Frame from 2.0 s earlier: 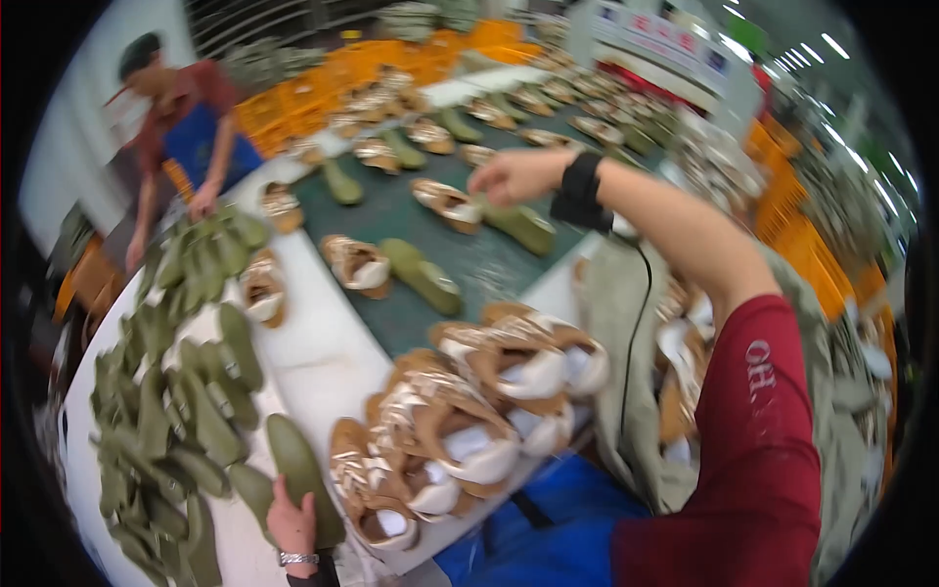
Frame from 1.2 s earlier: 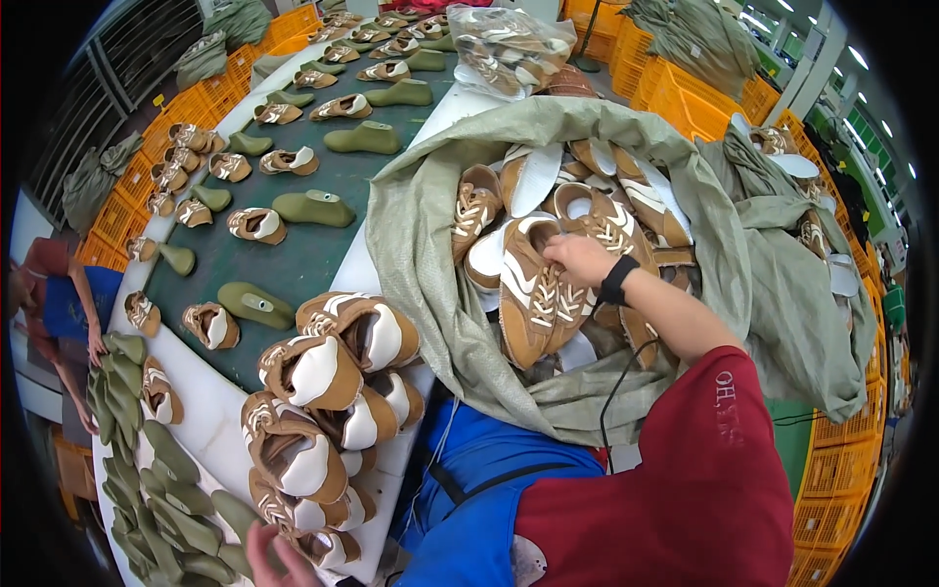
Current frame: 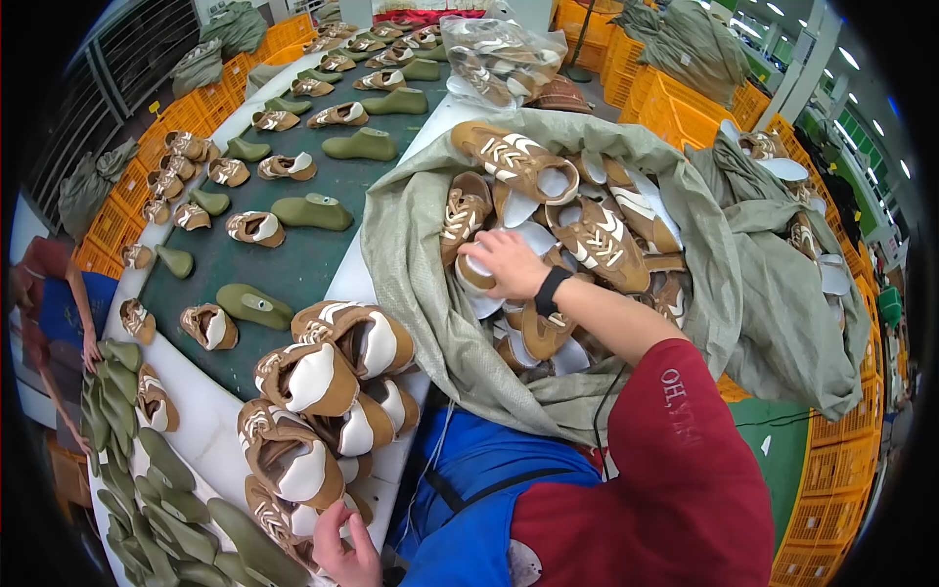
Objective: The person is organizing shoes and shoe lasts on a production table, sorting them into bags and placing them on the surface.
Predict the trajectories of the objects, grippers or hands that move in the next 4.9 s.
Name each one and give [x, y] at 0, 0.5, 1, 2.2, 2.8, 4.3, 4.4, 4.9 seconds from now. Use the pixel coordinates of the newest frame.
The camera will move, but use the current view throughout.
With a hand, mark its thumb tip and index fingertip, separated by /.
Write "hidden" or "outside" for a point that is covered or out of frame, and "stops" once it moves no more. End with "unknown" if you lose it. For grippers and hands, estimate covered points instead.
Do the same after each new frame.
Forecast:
brown sneaker upper with white stripes: hidden hidden [571, 361] [569, 367] [575, 366] [371, 384] [339, 400] [315, 409]
left hand: [353, 515]/[337, 501] [398, 511]/[387, 493] [511, 427]/[515, 408] [540, 450]/[546, 445] [547, 446]/[557, 441] [364, 496]/[388, 419] [354, 509]/[383, 431] [349, 478]/[350, 422]
right hand: [489, 285]/[463, 242] [597, 421]/[591, 415] [586, 444]/[570, 405] [571, 415]/[550, 408] [566, 430]/[557, 415] [449, 462]/[458, 433] [417, 462]/[427, 436] [347, 415]/[332, 375]

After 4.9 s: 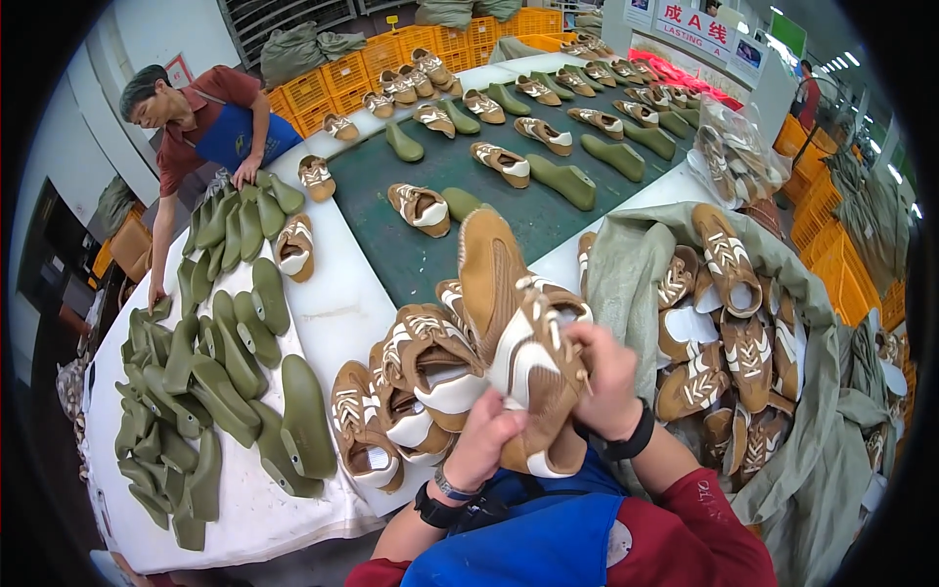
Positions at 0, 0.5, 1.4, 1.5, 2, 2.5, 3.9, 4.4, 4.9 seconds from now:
brown sneaker upper with white stripes: [521, 345] [518, 324] [250, 281] [244, 280] [262, 258] [266, 255] [266, 255] [266, 255] hidden
pile of brown sneaker uppers: [425, 389] [425, 389] [425, 389] [425, 389] [425, 389] [425, 389] [425, 389] [425, 389] [451, 374]
green shoe last: [305, 415] [305, 415] [305, 415] [305, 415] [305, 415] [304, 412] [402, 262] stops
left hand: [524, 413]/[532, 373] [549, 458]/[472, 362] [218, 309]/[233, 294] [227, 298]/[236, 287] [266, 290]/[241, 273] [311, 411]/[293, 388] [384, 294]/[369, 278] [361, 434]/[340, 404] [363, 431]/[334, 413]
right hand: [551, 364]/[570, 327] [544, 327]/[547, 289] [637, 345]/[640, 321] [635, 347]/[639, 321] [632, 353]/[641, 328] [625, 346]/[632, 323] [623, 348]/[631, 327] [626, 309]/[626, 293] [546, 304]/[556, 310]

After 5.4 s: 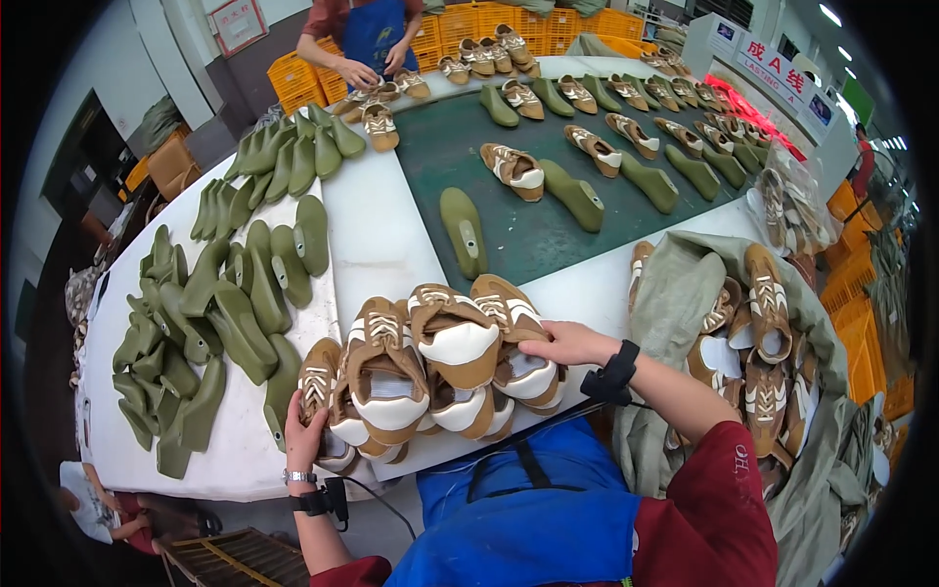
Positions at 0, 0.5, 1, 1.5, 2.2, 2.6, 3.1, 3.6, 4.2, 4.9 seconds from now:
brown sneaker upper with white stripes: [453, 335] [454, 329] [460, 298] [395, 349] [432, 190] [445, 178] stops
green shoe last: [462, 230] [462, 230] [462, 230] [462, 230] [462, 230] [483, 226] [497, 220] stops
green shoe last: [282, 389] [282, 389] [282, 389] [284, 389] [286, 389] [286, 382] [285, 385] [303, 354] [386, 246] [386, 246]
left hand: [322, 413]/[302, 393] [307, 418]/[289, 405] [294, 368]/[251, 312] [266, 342]/[287, 338] [289, 415]/[273, 399] [287, 412]/[272, 396] [301, 426]/[275, 397] [297, 404]/[287, 373] [350, 270]/[334, 265] [315, 258]/[302, 272]
right hand: [523, 350]/[525, 337] [494, 344]/[492, 336] [537, 340]/[506, 349] [543, 329]/[505, 318] [446, 206]/[451, 195] [472, 214]/[460, 200] [585, 284]/[573, 274] [611, 342]/[597, 325] [610, 356]/[599, 340] [596, 354]/[587, 340]

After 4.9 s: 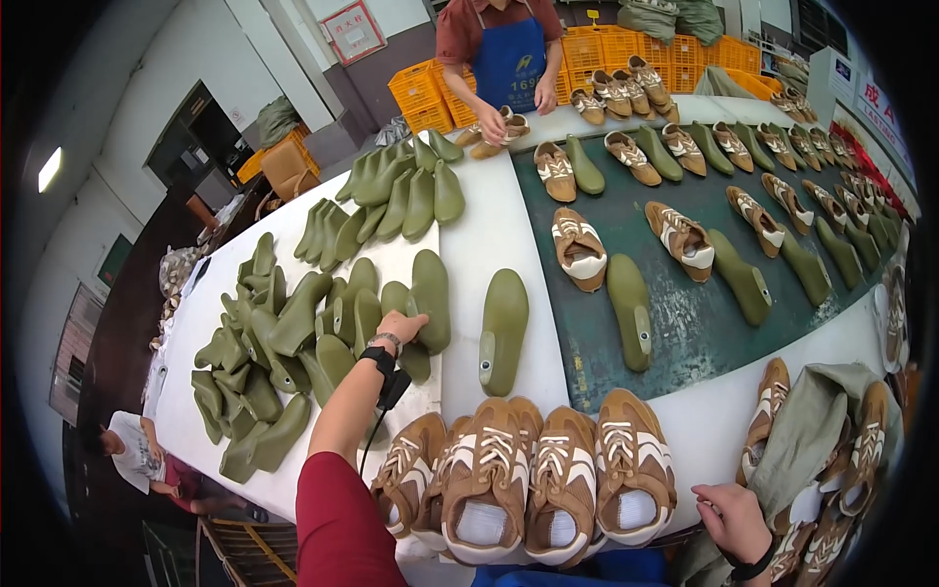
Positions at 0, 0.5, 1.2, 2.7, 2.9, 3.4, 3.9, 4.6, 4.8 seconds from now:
brown sneaker upper with white stripes: [766, 414] [766, 414] [766, 414] [766, 414] [766, 414] [766, 414] [766, 414] [693, 447] [698, 452]
green shoe last: [430, 299] [446, 311] [483, 295] stops
green shoe last: [403, 326] [424, 349] [452, 329] stops
green shoe last: [367, 316] [367, 316] [367, 316] [367, 316] [405, 309] [395, 301] [407, 339] [417, 337] [417, 337]
green shoe last: [336, 365] [336, 365] [346, 390] [377, 358] [372, 359] [359, 361] stops
left hand: [427, 319]/[412, 328] [446, 325]/[417, 305] [350, 369]/[318, 350] [381, 367]/[361, 346] [411, 332]/[393, 311] [407, 351]/[375, 320] [381, 393]/[386, 360] [522, 554]/[523, 536] [418, 522]/[397, 491]

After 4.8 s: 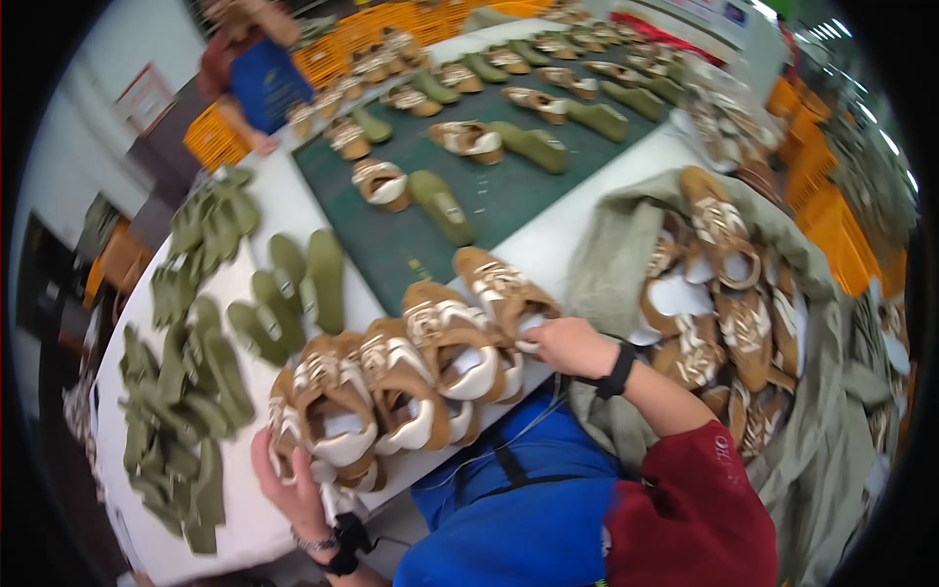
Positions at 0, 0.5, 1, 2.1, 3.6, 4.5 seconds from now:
brown sneaker upper with white stripes: hidden hidden [642, 334] [421, 374] [500, 325] [534, 267]
left hand: [298, 456]/[266, 433] [396, 445]/[389, 423] [448, 449]/[451, 435] [489, 448]/[430, 377] [276, 474]/[244, 449] [272, 493]/[258, 496]
right hand: [542, 348]/[530, 341] [749, 283]/[748, 265] [655, 330]/[635, 340] [518, 477]/[513, 452] [558, 384]/[567, 345] [586, 301]/[585, 281]

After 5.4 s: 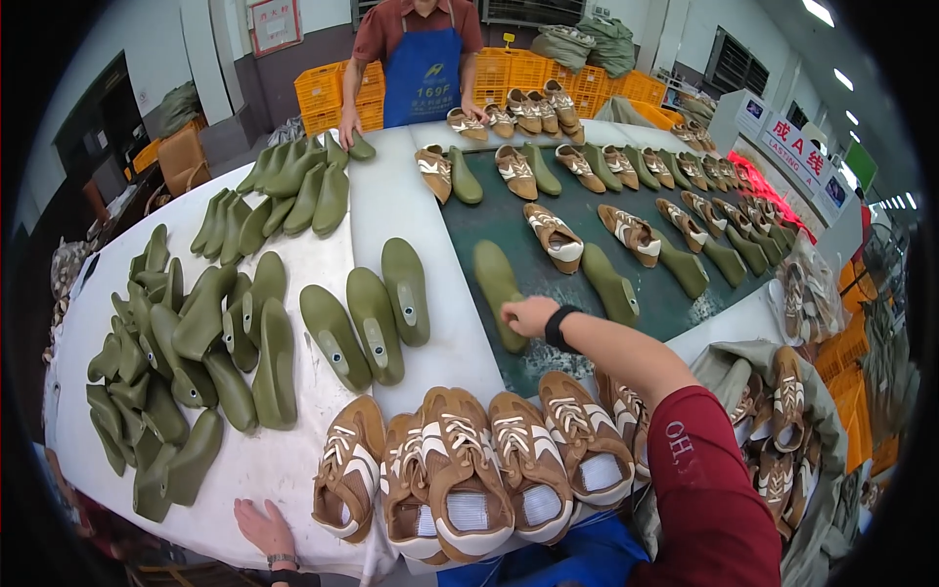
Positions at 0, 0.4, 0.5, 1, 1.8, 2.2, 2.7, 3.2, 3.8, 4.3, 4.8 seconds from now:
brown sneaker upper with white stripes: hidden hidden hidden [678, 388] [654, 396] [679, 277] [484, 250] [481, 236] stops
green shoe last: [500, 293] [525, 307] [535, 311] [555, 310] stops
left hand: [266, 508]/[246, 502] [263, 504]/[244, 499] [263, 501]/[245, 497] [263, 493]/[246, 491] [248, 493]/[233, 489] [257, 502]/[241, 500] [264, 511]/[242, 506] [260, 494]/[240, 493] [249, 484]/[228, 480] [248, 482]/[230, 476] [250, 488]/[229, 484]
right hand: [513, 322]/[508, 320] [538, 332]/[533, 330] [556, 344]/[543, 324] [684, 446]/[681, 434] [695, 454]/[695, 426] [709, 325]/[701, 302] [500, 273]/[486, 256] [715, 275]/[696, 250] [702, 502]/[717, 482] [699, 473]/[714, 443] [775, 448]/[776, 442]

